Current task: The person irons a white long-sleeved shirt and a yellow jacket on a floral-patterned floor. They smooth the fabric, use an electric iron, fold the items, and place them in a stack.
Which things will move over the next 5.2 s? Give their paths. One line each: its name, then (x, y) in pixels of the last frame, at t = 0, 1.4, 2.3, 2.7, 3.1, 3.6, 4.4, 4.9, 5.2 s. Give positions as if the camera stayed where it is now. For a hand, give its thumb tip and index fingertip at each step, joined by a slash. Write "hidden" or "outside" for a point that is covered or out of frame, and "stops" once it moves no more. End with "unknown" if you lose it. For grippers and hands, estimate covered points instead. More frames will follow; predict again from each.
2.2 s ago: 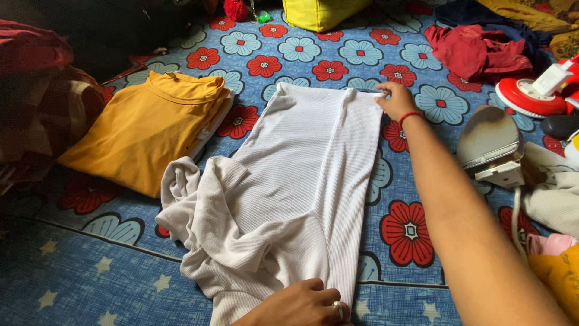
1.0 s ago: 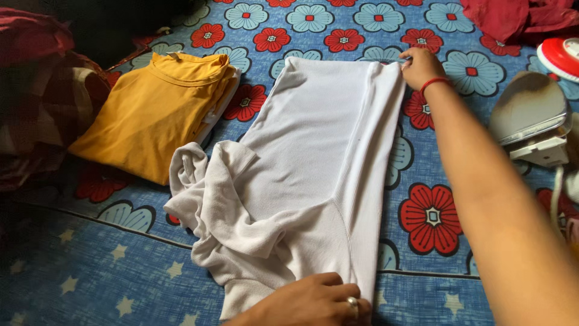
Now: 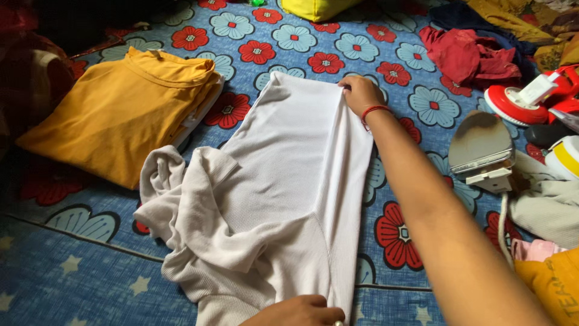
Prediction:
white long-sleeved shirt: (279, 196) (272, 204) (291, 216) (290, 207) (301, 232) (301, 225) (301, 225) (300, 228) (305, 236)
left hand: outside (338, 245)/(337, 235) (231, 161)/(227, 161) (204, 153)/(198, 152) (273, 140)/(257, 126) (303, 171)/(295, 159) (305, 202)/(286, 188) (294, 191)/(282, 179) (292, 212)/(290, 188)
right hand: (345, 89)/(341, 84) (321, 127)/(334, 109) (313, 155)/(314, 124) (296, 222)/(286, 178) (292, 207)/(284, 169) (330, 160)/(324, 146) (379, 124)/(375, 111) (428, 106)/(422, 100) (431, 111)/(426, 105)

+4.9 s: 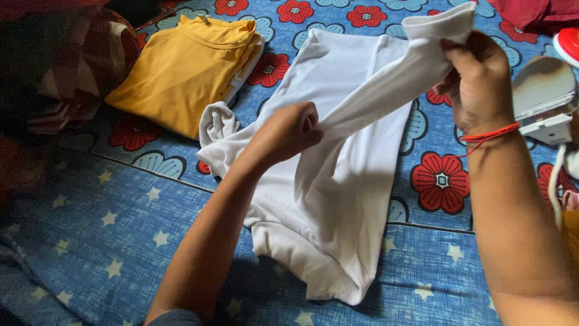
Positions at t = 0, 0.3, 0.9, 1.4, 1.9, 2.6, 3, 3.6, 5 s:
white long-sleeved shirt: (326, 168) (328, 169) (316, 180) (316, 179) (317, 172) (311, 162) (312, 164) (313, 164) (316, 159)
left hand: (320, 136)/(310, 126) (315, 144)/(314, 124) (348, 164)/(355, 140) (346, 173)/(357, 147) (335, 154)/(328, 121) (336, 197)/(341, 189) (353, 205)/(357, 192) (349, 159)/(339, 147) (312, 167)/(312, 160)
right hand: (449, 45)/(444, 40) (451, 48)/(447, 44) (462, 89)/(464, 67) (484, 67)/(486, 34) (470, 66)/(478, 57) (459, 65)/(476, 53) (431, 48)/(424, 42) (398, 75)/(388, 71) (391, 74)/(383, 60)

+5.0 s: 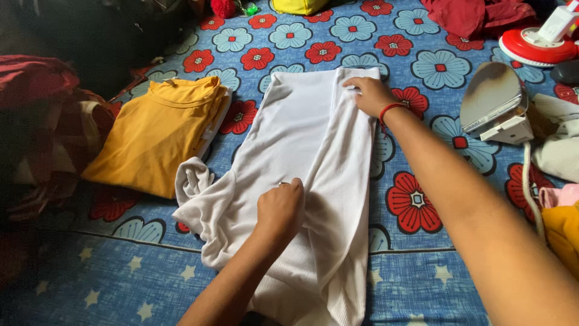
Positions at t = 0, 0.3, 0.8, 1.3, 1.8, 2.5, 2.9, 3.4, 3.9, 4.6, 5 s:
left hand: (293, 203)/(292, 195) (299, 196)/(297, 190) (365, 227)/(360, 203) (373, 235)/(362, 189) (372, 233)/(362, 188) (376, 233)/(366, 187) (343, 192)/(338, 168) (308, 187)/(308, 169) (358, 215)/(354, 178) (378, 233)/(363, 186) (387, 269)/(362, 211)
right hand: (356, 96)/(346, 84) (359, 92)/(348, 90) (364, 91)/(373, 76) (369, 94)/(370, 70) (349, 94)/(348, 89) (342, 95)/(343, 89) (345, 107)/(336, 103) (341, 107)/(338, 108) (327, 120)/(344, 97) (330, 130)/(340, 107) (327, 143)/(338, 117)

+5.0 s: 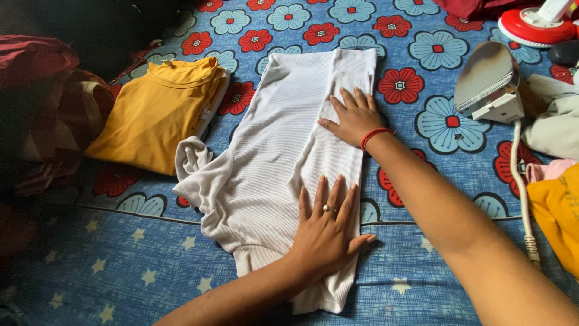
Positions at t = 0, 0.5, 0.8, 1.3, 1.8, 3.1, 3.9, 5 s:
white long-sleeved shirt: (289, 177) (300, 178) (295, 177) (297, 178) (298, 172) (303, 160) stops
left hand: (374, 239)/(351, 185) (259, 158)/(245, 139) (235, 153)/(221, 141) (240, 162)/(227, 166) (234, 165)/(228, 162) (205, 178)/(210, 184) (216, 174)/(168, 143) (214, 176)/(212, 143)
right hand: (320, 121)/(332, 96) (322, 121)/(333, 94) (320, 118)/(326, 94) (285, 99)/(280, 81) (261, 90)/(260, 69) (268, 74)/(278, 66) (290, 54)/(285, 46) (310, 58)/(309, 38)

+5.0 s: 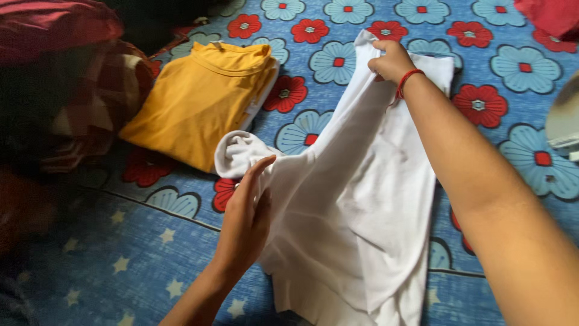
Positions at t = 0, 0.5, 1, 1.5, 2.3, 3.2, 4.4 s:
white long-sleeved shirt: (353, 186) (372, 191) (371, 189) (373, 194) (375, 185) (372, 183) (374, 188)
left hand: (269, 197)/(273, 158) (338, 255)/(365, 213) (346, 268)/(383, 233) (349, 267)/(389, 240) (354, 263)/(389, 237) (353, 261)/(385, 234) (344, 277)/(391, 247)
right hand: (372, 67)/(374, 45) (392, 75)/(394, 50) (395, 75)/(410, 46) (378, 83)/(387, 63) (369, 70)/(371, 59) (378, 61)/(382, 40) (405, 100)/(404, 64)

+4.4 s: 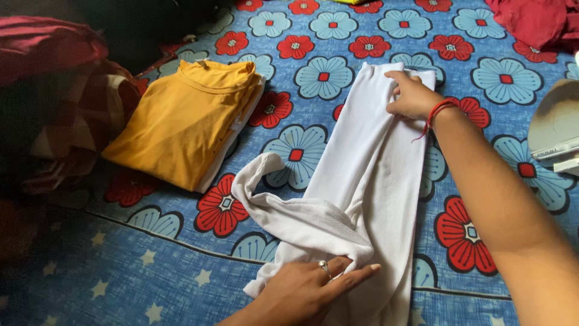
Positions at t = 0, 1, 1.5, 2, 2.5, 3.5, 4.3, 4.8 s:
white long-sleeved shirt: (360, 201) (355, 205) (358, 226) (363, 226) (355, 232) (366, 235) (371, 228) (367, 218)
left hand: (329, 297)/(374, 265) (333, 291)/(373, 268) (334, 298)/(368, 257) (334, 301)/(358, 253) (333, 295)/(358, 262) (300, 301)/(302, 276) (338, 277)/(324, 267) (391, 307)/(394, 249)
right hand: (390, 111)/(387, 76) (291, 157)/(283, 147) (497, 62)/(490, 47) (422, 125)/(406, 106) (388, 233)/(369, 221) (402, 236)/(386, 228) (366, 181)/(384, 177) (380, 185)/(394, 180)

